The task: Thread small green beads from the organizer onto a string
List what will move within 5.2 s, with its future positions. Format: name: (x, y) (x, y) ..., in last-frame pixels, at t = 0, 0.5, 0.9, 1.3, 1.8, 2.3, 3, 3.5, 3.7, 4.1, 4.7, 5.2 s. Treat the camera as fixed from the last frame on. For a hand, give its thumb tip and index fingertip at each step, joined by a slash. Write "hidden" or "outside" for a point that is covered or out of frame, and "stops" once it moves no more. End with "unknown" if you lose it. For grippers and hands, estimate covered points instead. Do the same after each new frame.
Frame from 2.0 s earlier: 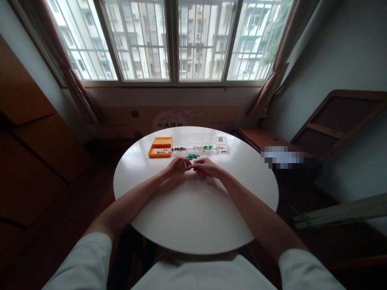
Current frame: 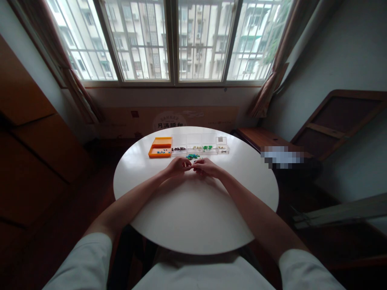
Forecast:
right hand: (191, 166)/(192, 169) (191, 166)/(192, 169) (191, 166)/(192, 169) (191, 166)/(193, 169) (191, 166)/(193, 169) (192, 164)/(193, 167) (191, 165)/(192, 167) (191, 165)/(193, 167) (191, 164)/(193, 166) (196, 158)/(198, 160) (201, 145)/(201, 144) (204, 164)/(204, 162)

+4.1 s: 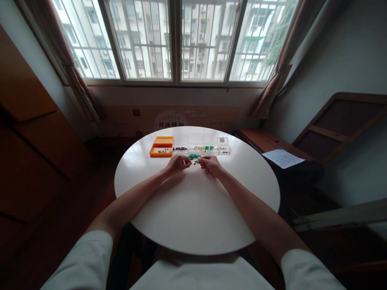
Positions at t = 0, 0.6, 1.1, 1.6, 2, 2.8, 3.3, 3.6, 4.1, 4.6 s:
small green bead: hidden hidden hidden hidden (204, 164) (204, 164) (194, 165) stops
right hand: (197, 158)/(199, 160) (203, 145)/(202, 144) (206, 164)/(205, 163) (205, 167)/(204, 165) (206, 166)/(204, 165) (204, 166)/(204, 166) (193, 165)/(194, 164) stops

